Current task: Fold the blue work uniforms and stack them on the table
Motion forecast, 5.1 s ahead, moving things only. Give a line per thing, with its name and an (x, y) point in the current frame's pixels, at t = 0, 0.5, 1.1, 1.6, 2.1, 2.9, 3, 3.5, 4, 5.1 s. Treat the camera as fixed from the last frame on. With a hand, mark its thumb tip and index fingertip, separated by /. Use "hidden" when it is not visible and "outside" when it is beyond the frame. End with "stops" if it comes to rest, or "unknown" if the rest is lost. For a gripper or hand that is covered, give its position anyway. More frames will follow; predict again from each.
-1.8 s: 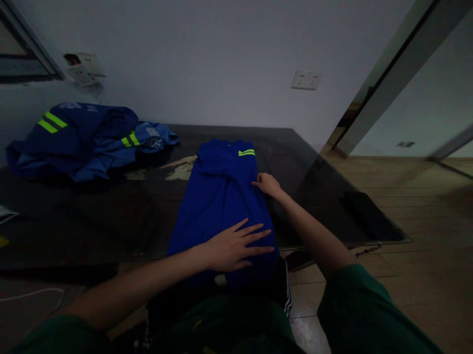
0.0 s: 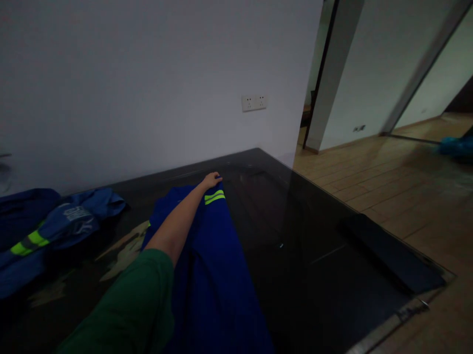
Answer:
bright blue work shirt with yellow stripes: (207, 270) (205, 300) (198, 319) (191, 325) (183, 323) (188, 313) (191, 311) (187, 314) (183, 314) (185, 335)
left hand: (221, 180)/(220, 182) (217, 183)/(213, 179) (202, 202)/(206, 196) (166, 260)/(180, 243) (167, 257)/(180, 246) (186, 247)/(191, 242) (184, 246)/(189, 243) (183, 251)/(188, 244) (179, 282)/(181, 259) outside

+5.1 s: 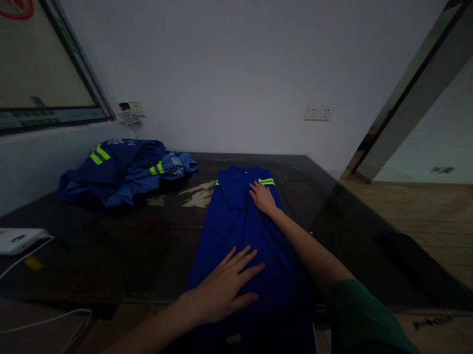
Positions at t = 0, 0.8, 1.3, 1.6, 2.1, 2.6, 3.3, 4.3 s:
bright blue work shirt with yellow stripes: (248, 241) (249, 259) (248, 256) (248, 258) (248, 256) (249, 254) (248, 250) (247, 260)
left hand: (255, 303)/(267, 268) (211, 346)/(218, 349) (259, 340)/(261, 330) (258, 347)/outside (257, 334)/(264, 350) (214, 347)/outside (219, 346)/(211, 351) (192, 337)/(189, 326)
right hand: (250, 193)/(249, 186) (311, 282)/(312, 298) (300, 323)/(293, 316) (308, 321)/(303, 331) (316, 322)/(300, 317) (300, 333)/(297, 311) (300, 332)/(296, 317) (309, 346)/(306, 334)

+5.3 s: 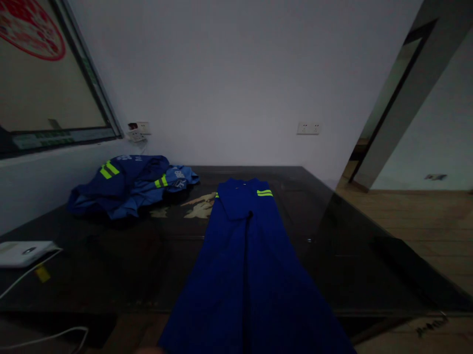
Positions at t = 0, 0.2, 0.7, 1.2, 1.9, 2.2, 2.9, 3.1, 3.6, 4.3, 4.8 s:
bright blue work shirt with yellow stripes: hidden hidden hidden (250, 253) (247, 240) (246, 239) (246, 235) (246, 235) (244, 235) (248, 252) (247, 249)

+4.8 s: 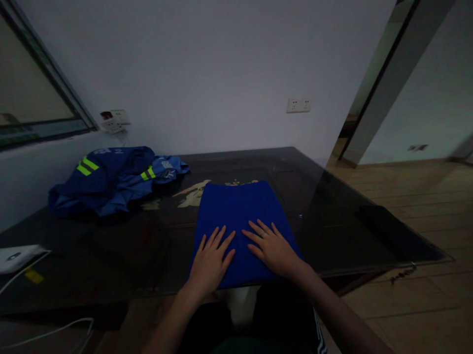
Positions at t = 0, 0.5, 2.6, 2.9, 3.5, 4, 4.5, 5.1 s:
bright blue work shirt with yellow stripes: (240, 228) (240, 225) (243, 231) (243, 230) (242, 230) (242, 229) (246, 229) (270, 198)
right hand: (248, 244)/(243, 228) (247, 247)/(244, 227) (263, 180)/(265, 177) (265, 183)/(268, 176) (254, 190)/(255, 183) (284, 210)/(283, 198) (282, 233)/(276, 215) (306, 196)/(300, 184)

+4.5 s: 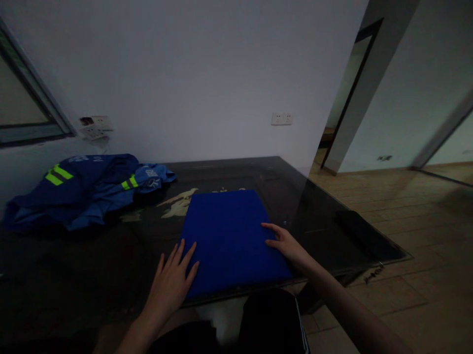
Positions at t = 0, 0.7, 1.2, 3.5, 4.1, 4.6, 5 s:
bright blue work shirt with yellow stripes: (231, 241) (256, 208) (292, 190) (304, 193) stops
navy work shirt with reflective chest band: (81, 177) (81, 177) (81, 177) (89, 172) (103, 130) (184, 191) (196, 266)
left hand: (195, 264)/(194, 246) (240, 229)/(232, 215) (282, 203)/(272, 194) (54, 168)/(59, 162) (92, 50)/(101, 61) unknown
right hand: (265, 243)/(260, 225) (289, 205)/(283, 194) (325, 189)/(318, 183) unknown

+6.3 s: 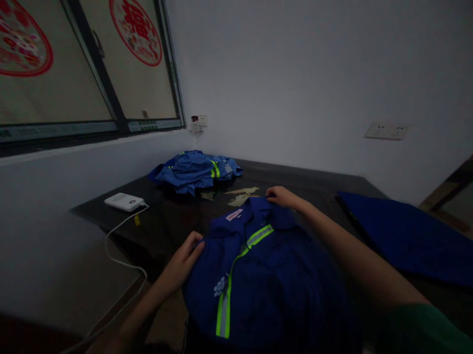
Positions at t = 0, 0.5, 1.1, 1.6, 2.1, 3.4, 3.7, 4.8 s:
navy work shirt with reflective chest band: (266, 275) (324, 235) (314, 198) (291, 212) (280, 218) (268, 241) (268, 242) (275, 240)
left hand: (206, 242)/(204, 249) (242, 99)/(241, 105) unknown
right hand: (268, 200)/(266, 200) (466, 128)/(429, 121) unknown

